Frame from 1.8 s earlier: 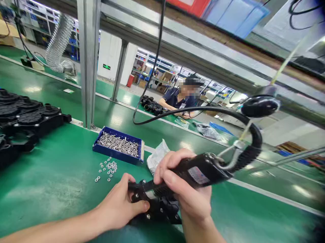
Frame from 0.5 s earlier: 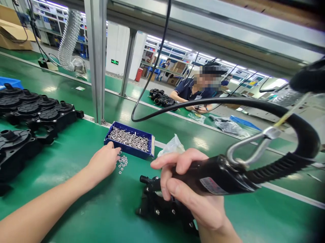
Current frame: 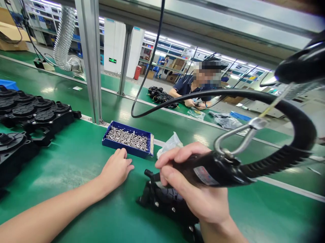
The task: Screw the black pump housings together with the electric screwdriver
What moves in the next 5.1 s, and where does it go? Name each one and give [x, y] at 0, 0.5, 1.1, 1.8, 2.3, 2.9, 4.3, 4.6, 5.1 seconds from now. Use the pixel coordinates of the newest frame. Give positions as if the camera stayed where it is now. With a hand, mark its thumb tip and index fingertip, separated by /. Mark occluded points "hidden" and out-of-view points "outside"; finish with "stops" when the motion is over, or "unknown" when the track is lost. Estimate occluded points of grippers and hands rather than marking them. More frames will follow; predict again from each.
black electric screwdriver: [198, 171] [207, 154] [205, 151] [247, 164] [251, 163] [223, 157] [210, 155] [217, 158] [220, 155]
black pump housing: [169, 205] [169, 205] [169, 205] [169, 205] [169, 205] [183, 204] [179, 207] [173, 204] [173, 204]
left hand: [132, 165]/[130, 165] [132, 162]/[131, 169] [144, 177]/[138, 187] [157, 177]/[150, 187] [156, 174]/[154, 188] [162, 179]/[157, 185] [173, 197]/[157, 186] [142, 174]/[137, 167] [132, 164]/[131, 170]
right hand: [162, 166]/[179, 164] [182, 150]/[193, 148] [181, 147]/[191, 142] [216, 150]/[240, 146] [219, 152]/[239, 147] [196, 149]/[209, 146] [185, 155]/[196, 150] [188, 161]/[196, 153] [191, 160]/[201, 153]

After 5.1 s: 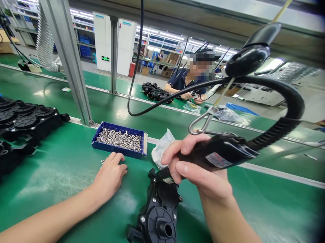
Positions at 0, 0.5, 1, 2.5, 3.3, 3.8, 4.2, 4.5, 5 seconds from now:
black electric screwdriver: [207, 157] [209, 160] [204, 163] [223, 182] [215, 194] [219, 194] [214, 184] [217, 190] [218, 186]
black pump housing: [161, 211] [161, 211] [162, 213] [159, 214] [157, 216] [157, 219] stops
left hand: [125, 166]/[124, 173] [148, 199]/[144, 202] [162, 216]/[146, 204] [155, 214]/[144, 199] [158, 220]/[146, 201] [120, 172]/[119, 171] [117, 168]/[114, 169] [120, 167]/[117, 165] [124, 171]/[126, 176]
right hand: [177, 164]/[187, 155] [175, 169]/[185, 159] [171, 169]/[179, 159] [186, 205]/[198, 186] [168, 222]/[184, 200] [175, 221]/[192, 202] [175, 208]/[186, 189] [174, 210]/[183, 194] [174, 203]/[184, 191]

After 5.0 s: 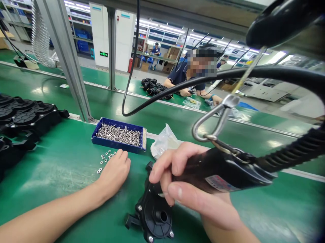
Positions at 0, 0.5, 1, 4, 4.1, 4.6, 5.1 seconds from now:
black electric screwdriver: [211, 173] [210, 179] [216, 193] [185, 186] [182, 172] [188, 155] [193, 148]
black pump housing: [155, 207] [155, 207] [153, 208] hidden [172, 199] stops
left hand: [124, 166]/[125, 171] [134, 213]/[130, 212] [149, 235]/[133, 213] unknown
right hand: [170, 190]/[179, 179] [167, 193]/[176, 184] [167, 211]/[181, 201] [151, 191]/[162, 177] [154, 170]/[165, 161] [161, 148]/[174, 141] [169, 139]/[181, 139]

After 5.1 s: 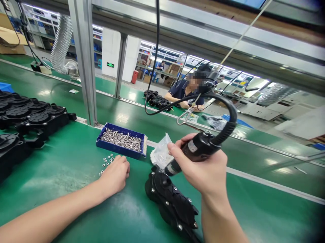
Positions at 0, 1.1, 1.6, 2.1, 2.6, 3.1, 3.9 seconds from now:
black electric screwdriver: [190, 153] [226, 161] [228, 176] [221, 178] [217, 180] [210, 170] [201, 171]
black pump housing: [171, 202] [171, 202] [171, 202] [171, 202] [171, 202] [172, 201] [175, 208]
small silver nut: hidden [140, 182] [147, 190] [148, 192] [149, 192] hidden hidden
left hand: [124, 172]/[126, 175] [143, 184]/[139, 188] [149, 191]/[146, 195] [147, 195]/[147, 197] [148, 195]/[148, 197] [165, 204]/[149, 195] [168, 198]/[152, 193]
right hand: [170, 144]/[181, 145] [202, 150]/[222, 146] [200, 169]/[219, 159] [205, 167]/[224, 161] [201, 168]/[214, 161] [186, 166]/[195, 160] [171, 175]/[182, 171]

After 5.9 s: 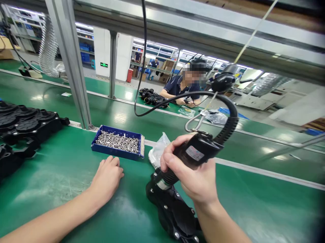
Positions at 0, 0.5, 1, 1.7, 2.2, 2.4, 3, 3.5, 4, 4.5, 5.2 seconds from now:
black electric screwdriver: [187, 159] [187, 157] [188, 163] [189, 171] [229, 186] [212, 189] [193, 185] [193, 186] [192, 183] [191, 186] [196, 180]
black pump housing: [172, 211] [172, 211] [172, 211] [172, 211] [156, 208] [155, 208] [152, 209] [150, 205] [153, 210] stops
left hand: [121, 170]/[118, 178] [149, 198]/[150, 210] [165, 205]/[160, 218] [176, 208]/[160, 210] [156, 204]/[142, 203] [156, 208]/[143, 202] [158, 215]/[140, 205] [158, 216]/[142, 204] [113, 161]/[113, 162] [121, 170]/[119, 176] [130, 175]/[126, 180]
right hand: [162, 151]/[174, 146] [163, 152]/[174, 146] [162, 158]/[175, 151] [163, 166]/[178, 167] [205, 173]/[225, 163] [190, 183]/[201, 175] [173, 183]/[184, 177] [159, 180]/[174, 185] [159, 179]/[175, 185] [157, 193]/[164, 179] [164, 189]/[171, 178]

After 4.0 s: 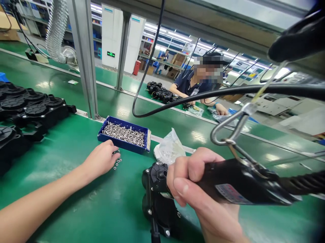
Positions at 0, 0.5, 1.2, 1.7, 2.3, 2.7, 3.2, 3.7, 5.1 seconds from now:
black electric screwdriver: [218, 182] [220, 185] [225, 180] [224, 181] [226, 192] [228, 200] [227, 193] [214, 179] hidden
black pump housing: [160, 201] [160, 201] [160, 201] [160, 201] [160, 201] [160, 201] [159, 201] [159, 206] [147, 210]
left hand: [118, 152]/[118, 152] [125, 161]/[123, 166] [136, 167]/[131, 171] [146, 191]/[137, 189] [154, 203]/[139, 207] [147, 210]/[140, 213] [158, 230]/[143, 210] [159, 232]/[142, 211] [141, 223]/[143, 218]
right hand: [176, 174]/[195, 182] [175, 188]/[186, 175] [184, 185]/[193, 174] [183, 187]/[193, 173] [178, 200]/[192, 180] [177, 202]/[189, 185] [171, 195]/[191, 192] [179, 175]/[194, 173] unknown

